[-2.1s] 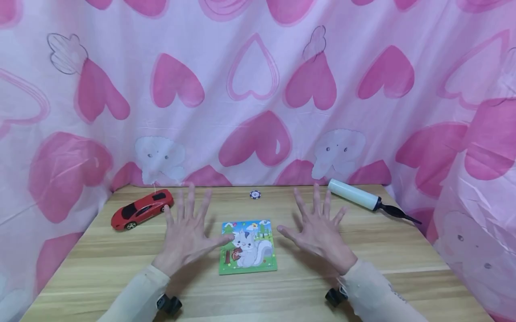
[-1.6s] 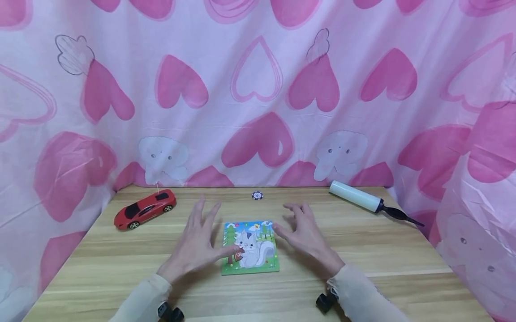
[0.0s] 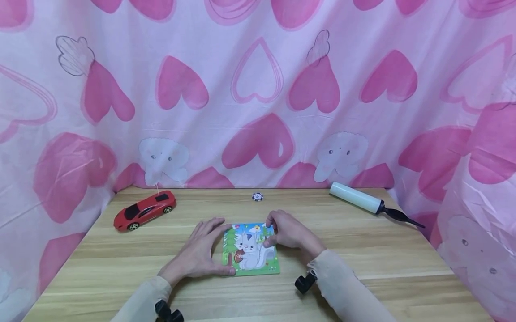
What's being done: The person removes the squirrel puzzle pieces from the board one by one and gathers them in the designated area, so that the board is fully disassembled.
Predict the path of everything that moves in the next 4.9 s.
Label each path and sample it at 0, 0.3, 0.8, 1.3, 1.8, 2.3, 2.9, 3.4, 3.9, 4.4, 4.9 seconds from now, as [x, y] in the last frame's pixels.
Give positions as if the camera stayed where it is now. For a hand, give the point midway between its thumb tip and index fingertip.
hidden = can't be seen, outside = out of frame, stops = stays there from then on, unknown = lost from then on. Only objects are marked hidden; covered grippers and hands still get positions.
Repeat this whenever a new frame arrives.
blue and green flower puzzle piece: [265, 232] [265, 232] [266, 232] [265, 232] [264, 232] [266, 230] [266, 229] [277, 213] [306, 201] [328, 205] [334, 220]
right hand: [266, 237] [266, 238] [266, 238] [266, 238] [266, 236] [264, 234] [265, 231] [279, 214] [309, 203] [331, 206] [337, 221]

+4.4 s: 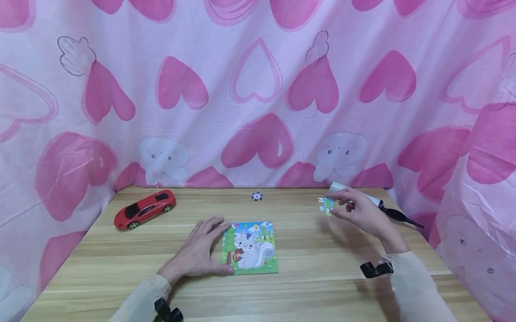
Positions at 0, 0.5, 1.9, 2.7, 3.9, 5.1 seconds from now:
blue and green flower puzzle piece: [327, 205] [333, 220] [334, 227] stops
right hand: [330, 206] [336, 221] [338, 225] [340, 221] [281, 212] [261, 247]

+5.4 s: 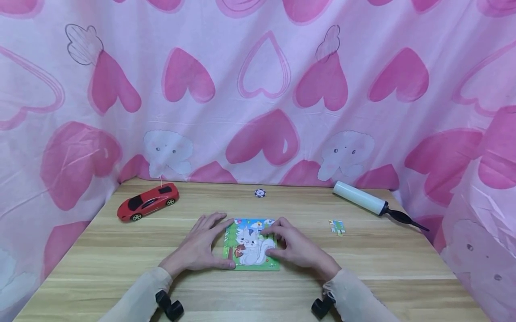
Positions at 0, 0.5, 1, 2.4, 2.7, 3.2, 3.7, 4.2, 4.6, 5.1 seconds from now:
white squirrel tail puzzle piece: [268, 243] [267, 243] [266, 242] [267, 241] [266, 240] [269, 234] [279, 221] [299, 206] [311, 200] [339, 208]
right hand: [263, 244] [262, 243] [262, 242] [263, 243] [263, 242] [267, 235] [277, 221] [298, 205] [311, 199] [339, 207]

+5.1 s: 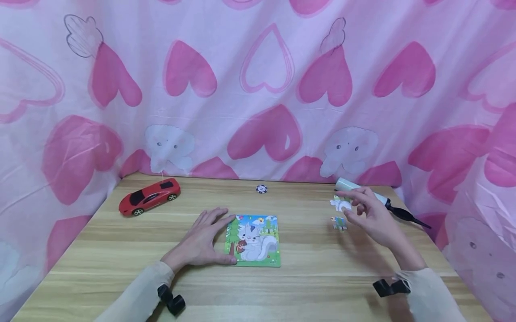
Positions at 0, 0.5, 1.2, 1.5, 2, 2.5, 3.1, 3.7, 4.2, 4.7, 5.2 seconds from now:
white squirrel tail puzzle piece: [342, 205] [349, 227] [349, 250] stops
right hand: [341, 204] [349, 228] [348, 250] [348, 251] [348, 251] [349, 245] [328, 219] [287, 223] [271, 242] [267, 251] [267, 253]

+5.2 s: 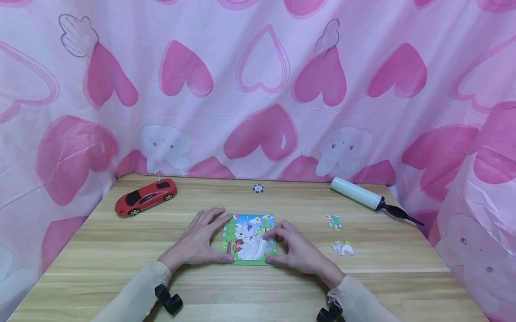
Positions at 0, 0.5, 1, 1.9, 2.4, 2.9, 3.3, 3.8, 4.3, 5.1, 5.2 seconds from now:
white and green corner puzzle piece: [268, 250] [268, 249] [269, 249] [269, 246] [269, 243] [280, 227] [294, 216] [321, 215] [345, 226] [358, 256] [357, 259]
right hand: [264, 251] [263, 252] [263, 250] [264, 250] [268, 245] [280, 228] [294, 216] [321, 215] [347, 227] [358, 258] [359, 261]

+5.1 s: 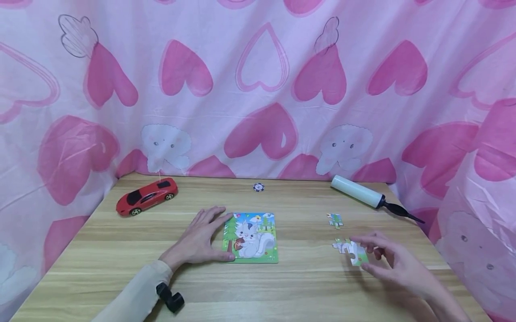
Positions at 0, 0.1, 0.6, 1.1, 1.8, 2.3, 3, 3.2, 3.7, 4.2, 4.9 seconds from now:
white and green corner puzzle piece: [358, 254] [357, 257] [355, 272] stops
right hand: [359, 256] [359, 259] [357, 271] [356, 275] [356, 276] [356, 267] [316, 212] [300, 205] [272, 201] [259, 210] [255, 224]

